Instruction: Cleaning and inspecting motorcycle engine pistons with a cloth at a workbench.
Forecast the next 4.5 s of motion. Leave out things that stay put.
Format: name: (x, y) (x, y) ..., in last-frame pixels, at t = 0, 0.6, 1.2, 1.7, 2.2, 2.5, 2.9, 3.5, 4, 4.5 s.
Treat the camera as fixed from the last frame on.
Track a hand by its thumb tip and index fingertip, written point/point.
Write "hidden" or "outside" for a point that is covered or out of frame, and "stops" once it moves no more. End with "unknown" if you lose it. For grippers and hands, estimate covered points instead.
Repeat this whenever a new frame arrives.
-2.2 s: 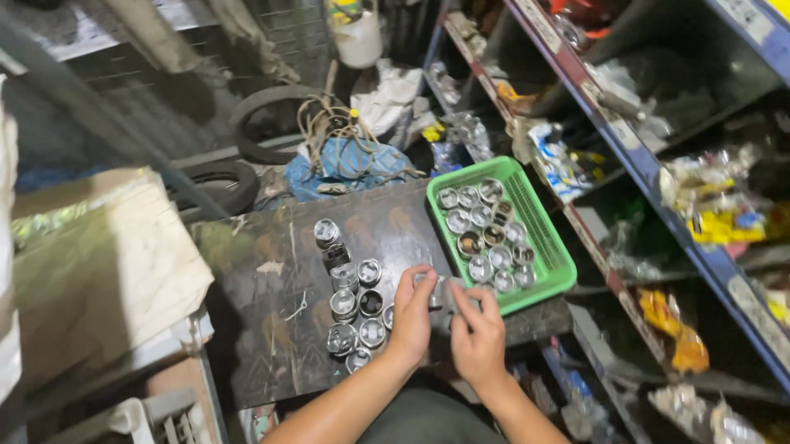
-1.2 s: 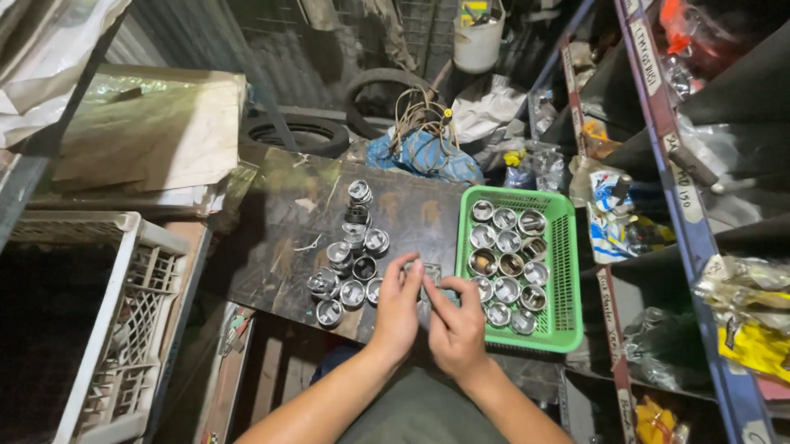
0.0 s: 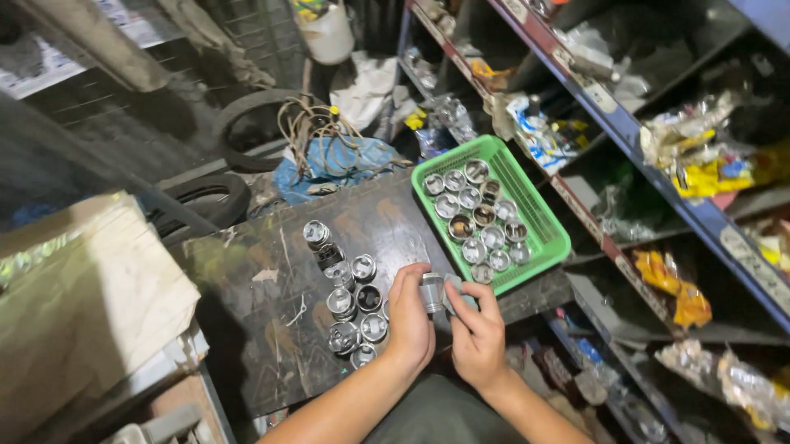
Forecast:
silver metal piston: (432, 292) (444, 282) (436, 314) (429, 334) (411, 311) (413, 298) (429, 280) (427, 294) (417, 329) (402, 313)
small grey cloth: (453, 296) (466, 282) (462, 318) (445, 320) (419, 297) (423, 300) (431, 300) (445, 303) (433, 330) (432, 329)
left hand: (415, 276)/(430, 269) (415, 267)/(440, 264) (410, 311)/(428, 295) (412, 333)/(415, 321) (396, 305)/(400, 298) (403, 286)/(408, 280) (421, 270)/(422, 266) (407, 290)/(416, 278) (384, 341)/(404, 320) (374, 306)/(392, 298)
right hand: (455, 318)/(444, 289) (472, 298)/(461, 267) (465, 336)/(448, 314) (453, 334)/(435, 320) (426, 302)/(416, 291) (427, 313)/(417, 294) (429, 305)/(420, 294) (443, 305)/(431, 298) (456, 354)/(440, 347) (435, 324)/(420, 308)

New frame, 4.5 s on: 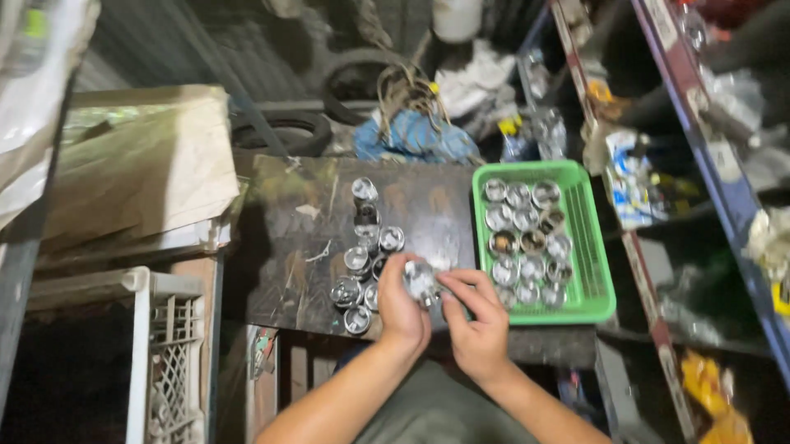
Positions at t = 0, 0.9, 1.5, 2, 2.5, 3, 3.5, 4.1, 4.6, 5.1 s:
silver metal piston: (421, 281) (439, 273) (485, 264) (486, 266) (440, 250) (446, 235) (475, 256) (480, 265) (461, 274) (413, 239)
small grey cloth: (441, 302) (458, 261) (507, 272) (504, 283) (458, 252) (463, 247) (479, 278) (504, 277) (478, 278) (425, 229)
left hand: (399, 263)/(418, 264) (449, 238)/(457, 240) (490, 266)/(468, 244) (483, 270)/(470, 245) (431, 233)/(441, 226) (449, 217)/(455, 206) (472, 231)/(480, 234) (464, 253)/(477, 243) (450, 261)/(455, 247) (403, 219)/(412, 216)
right hand: (445, 300)/(438, 279) (460, 256)/(461, 240) (510, 264)/(503, 251) (506, 276)/(500, 260) (452, 253)/(452, 239) (459, 237)/(459, 220) (493, 262)/(490, 246) (498, 258)/(486, 245) (480, 260)/(468, 246) (432, 233)/(423, 217)

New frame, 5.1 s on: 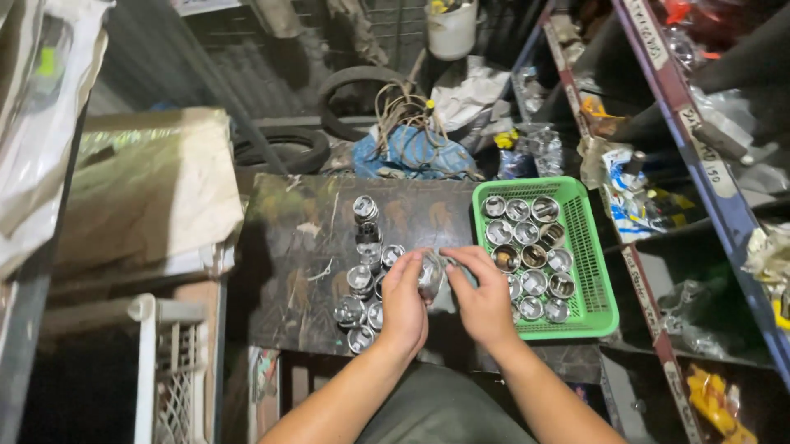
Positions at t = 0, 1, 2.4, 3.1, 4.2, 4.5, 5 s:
silver metal piston: (428, 274) (470, 265) (428, 285) (454, 291) (457, 309) (469, 285) (552, 247)
small grey cloth: (442, 265) (470, 297) (447, 288) (462, 276) (479, 291) (493, 313) (570, 261)
left hand: (418, 254)/(427, 250) (462, 253)/(478, 247) (396, 251)/(419, 269) (456, 255)/(454, 266) (456, 292)/(463, 284) (471, 287)/(467, 258) (553, 243)/(545, 233)
right hand: (449, 269)/(439, 253) (479, 305)/(473, 275) (455, 284)/(439, 268) (462, 299)/(451, 277) (483, 284)/(474, 265) (491, 290)/(486, 281) (571, 249)/(569, 245)

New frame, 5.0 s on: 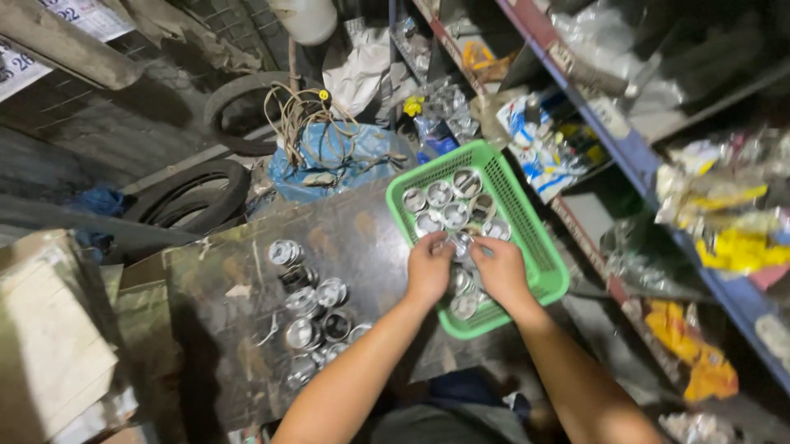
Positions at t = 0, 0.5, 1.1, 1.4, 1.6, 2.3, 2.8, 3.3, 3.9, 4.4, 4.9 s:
silver metal piston: (458, 247) (430, 184) (430, 188) (420, 205) stops
silver piston with dark band: (301, 334) (301, 334) (301, 334) (301, 334) (301, 334) (300, 335) (344, 338) (340, 361) (361, 348) (347, 330) (341, 331)
small grey cloth: (476, 261) (459, 246) (439, 229) (430, 221) (391, 294) (329, 340) (346, 353) (317, 406) (358, 338) (350, 331) (352, 367)
left hand: (455, 247)/(446, 235) (422, 182)/(414, 184) (420, 188)/(413, 189) (404, 230)/(406, 226) (365, 320)/(369, 313) (278, 342)/(293, 329) (317, 336)/(328, 324) (317, 382)/(329, 354) (338, 353)/(336, 338) (309, 340)/(322, 312) (299, 347)/(317, 317)
right hand: (472, 249)/(471, 243) (438, 176)/(435, 175) (439, 176)/(435, 176) (422, 195)/(423, 193) (385, 281)/(382, 281) (328, 337)/(339, 343) (345, 354)/(335, 337) (347, 430)/(322, 419) (365, 351)/(357, 332) (358, 340)/(350, 322) (364, 370)/(347, 338)

